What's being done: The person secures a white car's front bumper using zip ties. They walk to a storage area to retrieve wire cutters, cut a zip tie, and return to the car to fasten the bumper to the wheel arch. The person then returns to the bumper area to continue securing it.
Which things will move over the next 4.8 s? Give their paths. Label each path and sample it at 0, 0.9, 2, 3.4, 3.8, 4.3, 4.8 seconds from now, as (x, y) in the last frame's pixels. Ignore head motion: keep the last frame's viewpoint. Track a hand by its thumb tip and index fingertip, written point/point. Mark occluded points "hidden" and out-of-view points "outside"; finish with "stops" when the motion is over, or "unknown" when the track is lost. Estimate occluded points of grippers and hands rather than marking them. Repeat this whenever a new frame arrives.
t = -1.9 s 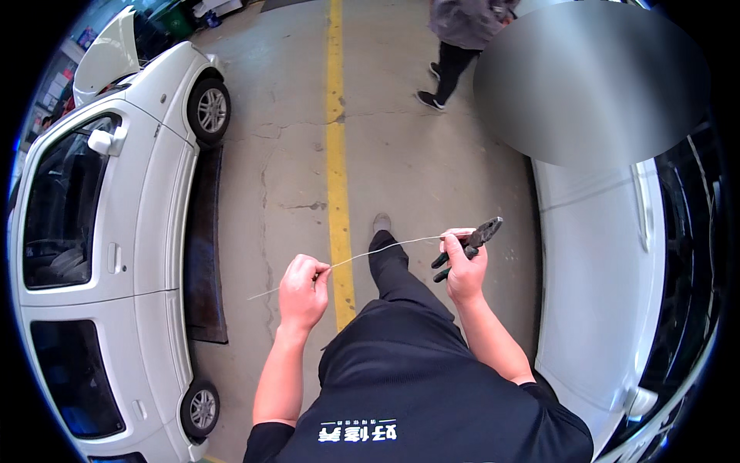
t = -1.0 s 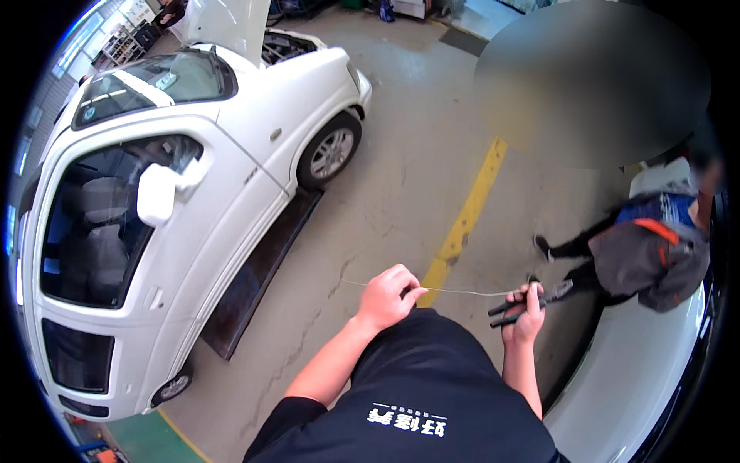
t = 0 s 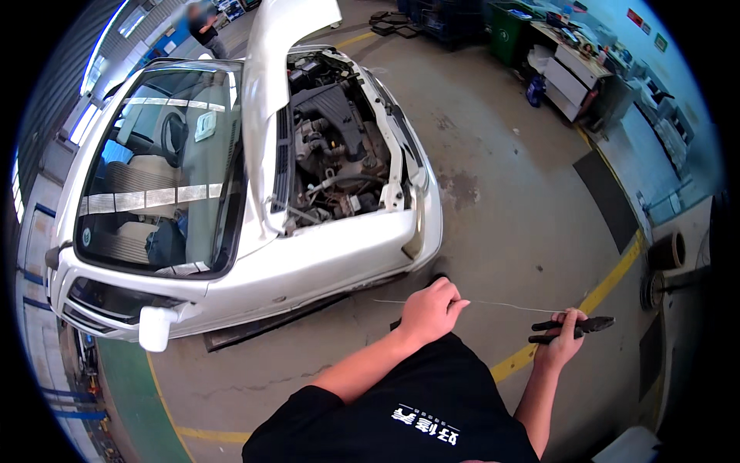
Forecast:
thin metal wire: (474, 302) (530, 68) outside (315, 33) (314, 60) (329, 78) (337, 78)
black-handled pliers: (573, 329) (564, 71) outside (312, 50) (318, 82) (328, 96) (326, 96)
left hand: (465, 301)/(453, 302) (529, 64)/(527, 64) outside (314, 34)/(316, 34) (314, 60)/(314, 60) (329, 80)/(330, 80) (337, 78)/(338, 79)
right hand: (575, 310)/(574, 312) (560, 68)/(561, 70) outside (314, 43)/(310, 50) (320, 75)/(315, 82) (330, 96)/(325, 99) (335, 80)/(336, 80)

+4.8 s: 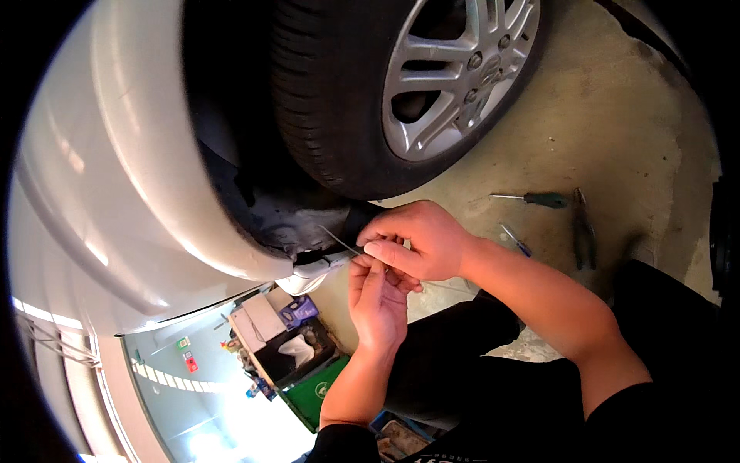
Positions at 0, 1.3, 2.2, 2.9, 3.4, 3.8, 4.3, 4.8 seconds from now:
thin metal wire: (368, 257) (430, 278) (433, 257) (465, 268) (438, 294) (423, 294) (399, 282) (399, 280)
left hand: (372, 259)/(380, 258) (391, 264)/(420, 274) (413, 244)/(430, 243) (475, 263)/(488, 257) (442, 295)/(461, 290) (474, 325)/(481, 318) (441, 329)/(455, 291) (452, 323)/(477, 294)
right hand: (378, 249)/(371, 243) (363, 239)/(359, 242) (371, 240)/(365, 243) (377, 234)/(369, 235) (377, 240)/(353, 232) (352, 246)/(335, 223) (309, 222)/(297, 203) (311, 219)/(298, 207)

